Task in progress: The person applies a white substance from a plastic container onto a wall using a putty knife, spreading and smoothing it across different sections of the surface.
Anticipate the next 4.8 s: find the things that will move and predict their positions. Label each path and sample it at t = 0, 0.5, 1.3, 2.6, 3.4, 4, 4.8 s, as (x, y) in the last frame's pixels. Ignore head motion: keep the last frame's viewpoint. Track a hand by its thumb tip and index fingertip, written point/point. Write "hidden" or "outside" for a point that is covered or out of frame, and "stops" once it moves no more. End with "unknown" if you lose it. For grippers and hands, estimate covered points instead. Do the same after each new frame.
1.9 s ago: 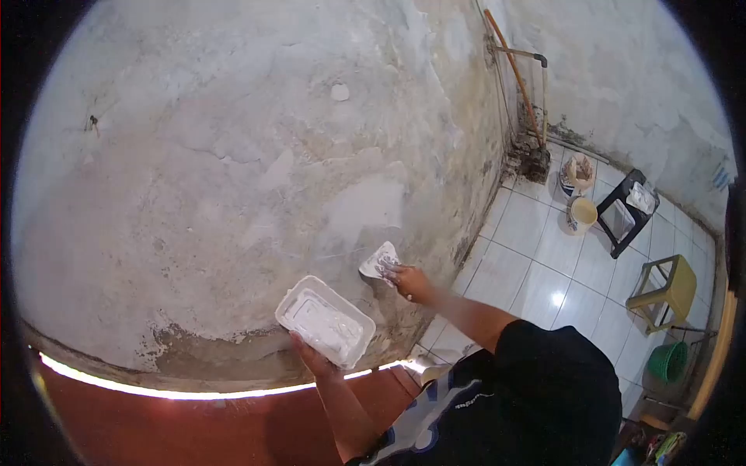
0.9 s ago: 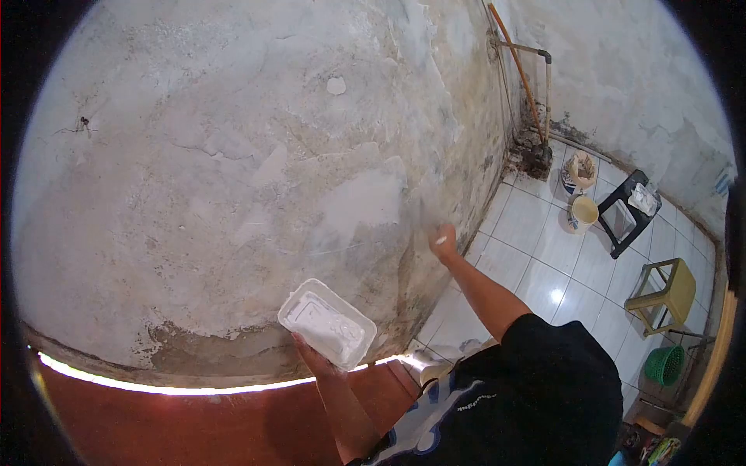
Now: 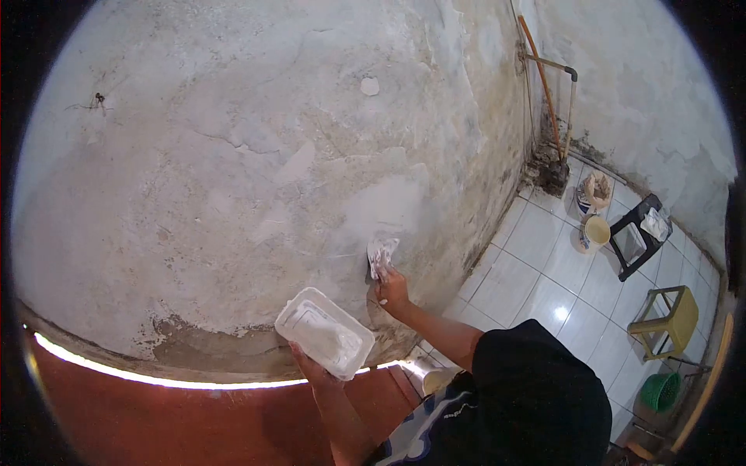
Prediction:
white plastic container of putty: (325, 333) (344, 315) (354, 322) (314, 331) (315, 331) (300, 340) (297, 351)
red putty knife: (381, 255) (420, 278) (402, 282) (360, 291) (342, 315) (317, 331) (291, 316)
left hand: (286, 340)/(298, 314) (307, 322)/(323, 299) (315, 338)/(337, 303) (293, 353)/(296, 325) (300, 355)/(298, 321) (287, 365)/(290, 331) (267, 379)/(279, 343)
right hand: (380, 282)/(375, 264) (430, 279)/(430, 276) (405, 265)/(398, 263) (377, 301)/(369, 288) (362, 307)/(365, 299) (334, 327)/(338, 319) (304, 313)/(296, 300)

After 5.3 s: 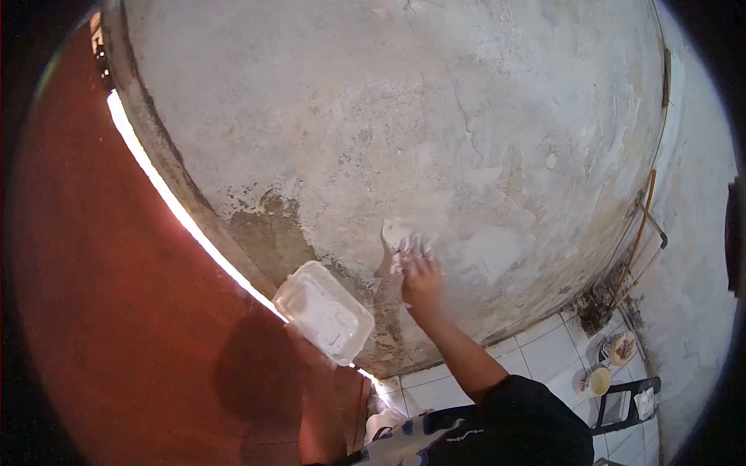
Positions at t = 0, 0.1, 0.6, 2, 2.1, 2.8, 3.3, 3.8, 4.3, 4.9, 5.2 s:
white plastic container of putty: (324, 312) (318, 314) (333, 310) (308, 309) (304, 310) (299, 307) (297, 312) (288, 314) stops
red putty knife: (407, 242) (401, 257) (469, 237) (432, 245) (435, 222) (460, 259) (421, 296) (420, 250) (440, 255) (482, 271) (421, 262)
left hand: (287, 318)/(307, 291) (279, 321)/(298, 293) (287, 315)/(301, 286) (264, 318)/(288, 287) (259, 320)/(287, 284) (258, 313)/(288, 288) (257, 317)/(286, 294) (246, 318)/(274, 288) (248, 315)/(273, 284) unknown
right hand: (409, 269)/(407, 252) (402, 277)/(400, 258) (465, 256)/(469, 248) (438, 279)/(434, 249) (437, 249)/(431, 218) (449, 279)/(451, 255) (421, 321)/(422, 298) (418, 282)/(416, 258) (435, 287)/(443, 268) (475, 281)/(480, 279) (426, 289)/(425, 267)

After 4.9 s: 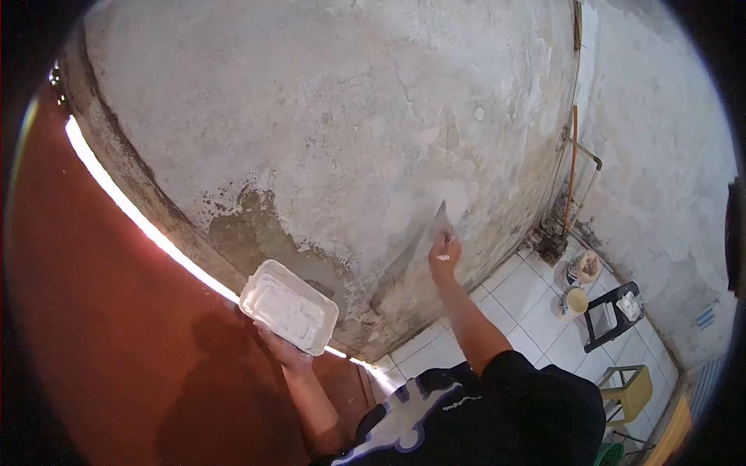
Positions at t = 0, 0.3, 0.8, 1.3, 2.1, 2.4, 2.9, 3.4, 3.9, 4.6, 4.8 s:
white plastic container of putty: (289, 303) (289, 304) (289, 305) (284, 313) (265, 308) (259, 315) (257, 334) (265, 323) (276, 307) (263, 325) (263, 328)
red putty knife: (442, 221) (389, 226) (433, 219) (381, 254) (360, 201) (295, 207) (326, 177) (301, 191) (327, 218) (346, 218) (316, 166)
right hand: (438, 231)/(442, 229) (399, 249)/(394, 229) (433, 236)/(432, 227) (395, 272)/(389, 260) (374, 217)/(368, 209) (304, 236)/(288, 214) (342, 207)/(334, 181) (304, 211)/(294, 193) (339, 241)/(326, 214) (351, 237)/(340, 212) (329, 196)/(320, 172)

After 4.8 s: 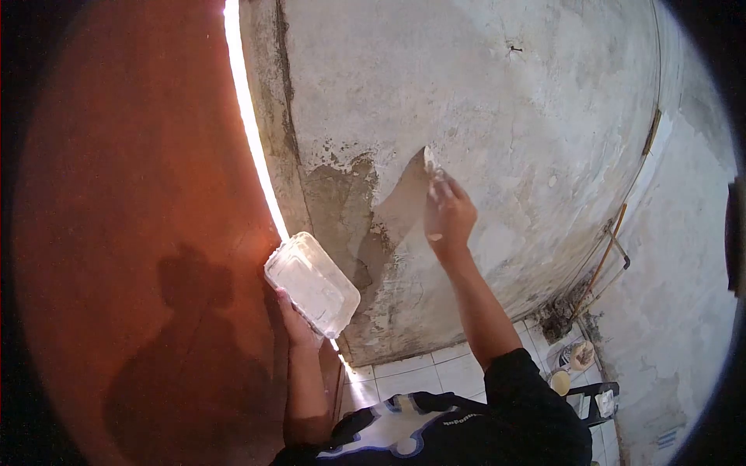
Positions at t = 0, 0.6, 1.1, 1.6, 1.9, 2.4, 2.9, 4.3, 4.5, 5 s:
white plastic container of putty: (312, 285) (331, 268) (337, 215) (391, 160) (397, 192) (410, 195) (407, 200) (384, 202) (388, 201) (392, 198)
red putty knife: (432, 167) (389, 252) (512, 143) (545, 156) (540, 135) (513, 164) (473, 212) (560, 110) (558, 147) (517, 184)
left hand: (275, 289)/(295, 268) (293, 269)/(311, 245) (293, 213)/(317, 197) (349, 143)/(379, 138) (364, 180)/(382, 171) (371, 178)/(399, 172) (369, 182)/(399, 176) (344, 194)/(366, 182) (349, 192)/(372, 180) (353, 191)/(374, 179)
right hand: (432, 196)/(434, 173) (400, 266)/(394, 250) (503, 170)/(506, 159) (551, 168)/(551, 158) (537, 149)/(538, 131) (518, 182)/(515, 171) (467, 236)/(466, 214) (571, 112)/(562, 117) (550, 158)/(553, 153) (516, 203)/(521, 189)

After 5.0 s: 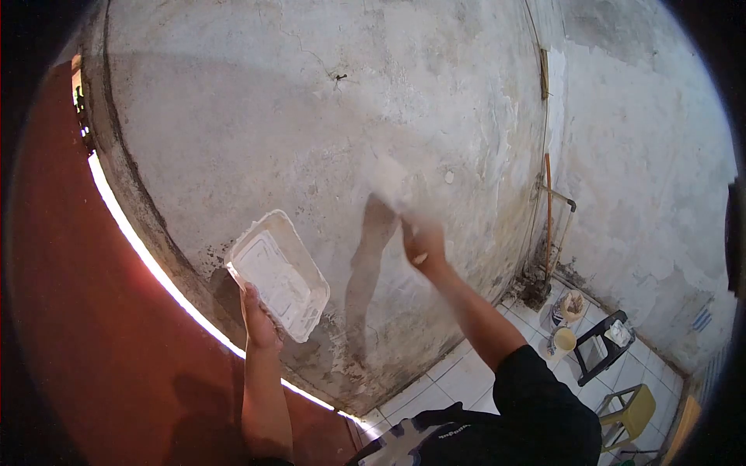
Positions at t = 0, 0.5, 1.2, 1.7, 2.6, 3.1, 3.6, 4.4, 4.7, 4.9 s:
white plastic container of putty: (277, 275) (272, 287) (259, 292) (250, 285) (207, 309) (198, 339) (256, 381) (286, 382) (297, 372) (294, 362)
red putty knife: (399, 204) (366, 224) (374, 188) (386, 161) (243, 160) (260, 253) (296, 354) (297, 387) (303, 388) (316, 370)
left hand: (239, 285)/(259, 263) (231, 298)/(252, 274) (222, 305)/(239, 280) (211, 296)/(232, 274) (176, 329)/(184, 300) (170, 370)/(179, 325) (233, 401)/(244, 371) (276, 408)/(282, 380) (280, 394)/(289, 370) (279, 383)/(291, 365)
right hand: (405, 222)/(405, 207) (368, 251)/(361, 232) (374, 222)/(372, 210) (393, 182)/(390, 169) (246, 204)/(230, 178) (272, 258)/(265, 249) (303, 342)/(304, 340) (305, 386)/(309, 380) (314, 383)/(312, 378) (324, 357)/(323, 357)

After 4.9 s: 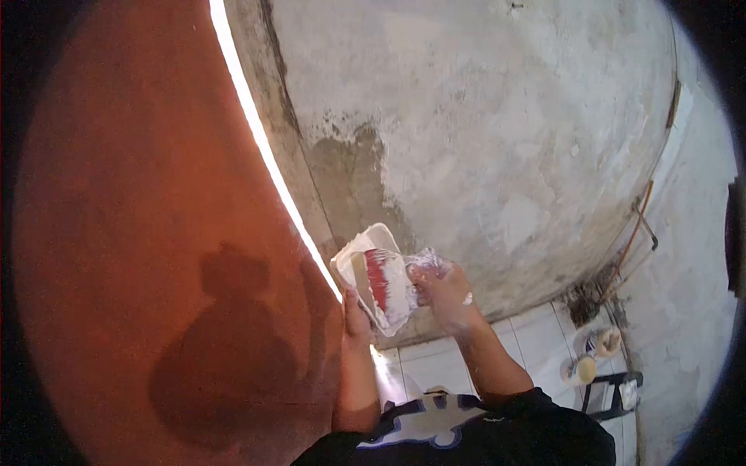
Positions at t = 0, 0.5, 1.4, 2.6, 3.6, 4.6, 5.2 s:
white plastic container of putty: (366, 268) (372, 256) (376, 235) (331, 216) (319, 211) (282, 181) hidden
red putty knife: (395, 283) (414, 259) (411, 245) (404, 221) (412, 98) (419, 36) (403, 42)
left hand: (341, 284)/(359, 270) (331, 289)/(348, 251) (344, 250)/(368, 227) (296, 213)/(314, 199) (272, 216)/(298, 197) (229, 196)/(266, 163) unknown
right hand: (413, 271)/(408, 272) (435, 259)/(428, 256) (426, 231)/(420, 231) (428, 219)/(422, 218) (436, 107)/(434, 104) (440, 46)/(434, 46) (414, 83)/(403, 52)

